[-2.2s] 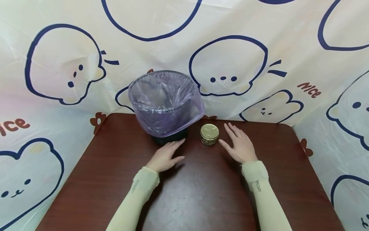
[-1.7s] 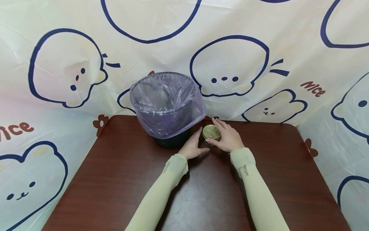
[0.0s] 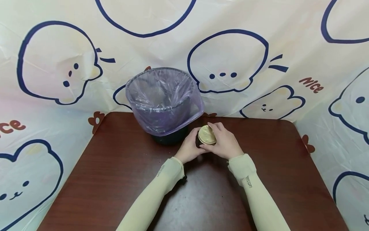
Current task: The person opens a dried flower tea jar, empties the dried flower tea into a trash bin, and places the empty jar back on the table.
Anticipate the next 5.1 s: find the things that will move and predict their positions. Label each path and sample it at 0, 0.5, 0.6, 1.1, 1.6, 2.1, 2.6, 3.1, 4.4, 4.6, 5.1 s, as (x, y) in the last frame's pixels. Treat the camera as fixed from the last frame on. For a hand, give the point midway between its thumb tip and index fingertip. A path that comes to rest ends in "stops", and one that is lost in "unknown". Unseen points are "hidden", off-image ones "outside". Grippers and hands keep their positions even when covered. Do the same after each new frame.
clear jar of dried flower tea: (206, 139) (201, 153) (200, 155) (199, 157) (200, 156) (199, 154) (198, 156) stops
gold metal jar lid: (208, 135) (202, 148) (201, 151) (200, 153) (201, 152) (200, 150) (198, 152) stops
left hand: (203, 139) (197, 152) (196, 155) (196, 156) (197, 155) (197, 155) (198, 157) (198, 159) stops
right hand: (201, 135) (196, 150) (195, 152) (193, 154) (194, 153) (193, 151) (192, 153) (192, 155) (194, 154) stops

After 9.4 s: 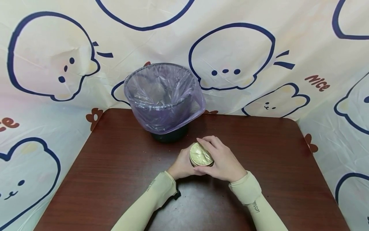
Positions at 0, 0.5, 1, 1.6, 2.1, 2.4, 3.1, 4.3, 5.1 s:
right hand: (192, 154) (197, 154) (203, 153) (191, 155) (201, 153) (204, 152) (197, 154) stops

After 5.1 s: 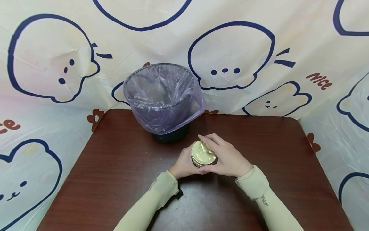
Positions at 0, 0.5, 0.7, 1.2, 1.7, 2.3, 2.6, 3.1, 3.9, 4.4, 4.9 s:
gold metal jar lid: (204, 152) (205, 153) (205, 153) (205, 153) (207, 150) (210, 148) (214, 145) (219, 136) (227, 129) (227, 128) (228, 132)
right hand: (195, 152) (196, 153) (195, 154) (195, 154) (197, 152) (202, 147) (203, 144) (211, 137) (221, 129) (221, 127) (224, 132)

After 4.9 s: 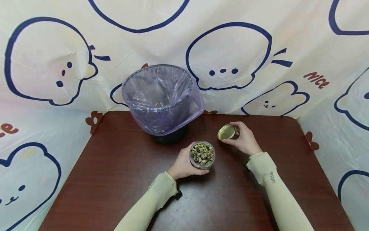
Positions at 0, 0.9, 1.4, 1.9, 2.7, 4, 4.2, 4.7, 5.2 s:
clear jar of dried flower tea: (202, 155) (202, 156) (202, 156) (203, 156) (197, 150) (152, 99) (150, 91) (149, 83) (150, 84)
gold metal jar lid: (227, 132) (225, 140) (224, 142) (224, 142) (224, 142) hidden hidden hidden hidden
left hand: (204, 158) (204, 159) (204, 159) (204, 159) (199, 153) (154, 100) (151, 91) (149, 82) (147, 84)
right hand: (223, 132) (223, 140) (223, 142) (223, 142) (221, 139) (186, 104) (179, 101) (172, 101) (172, 101)

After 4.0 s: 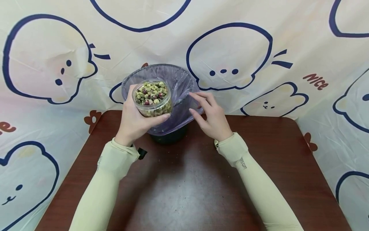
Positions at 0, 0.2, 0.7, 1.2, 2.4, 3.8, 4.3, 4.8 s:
clear jar of dried flower tea: (153, 99) (150, 90) (150, 83) (150, 84) (151, 88) stops
left hand: (155, 100) (152, 91) (149, 81) (148, 83) (147, 87) (148, 88) unknown
right hand: (187, 104) (179, 101) (172, 100) stops

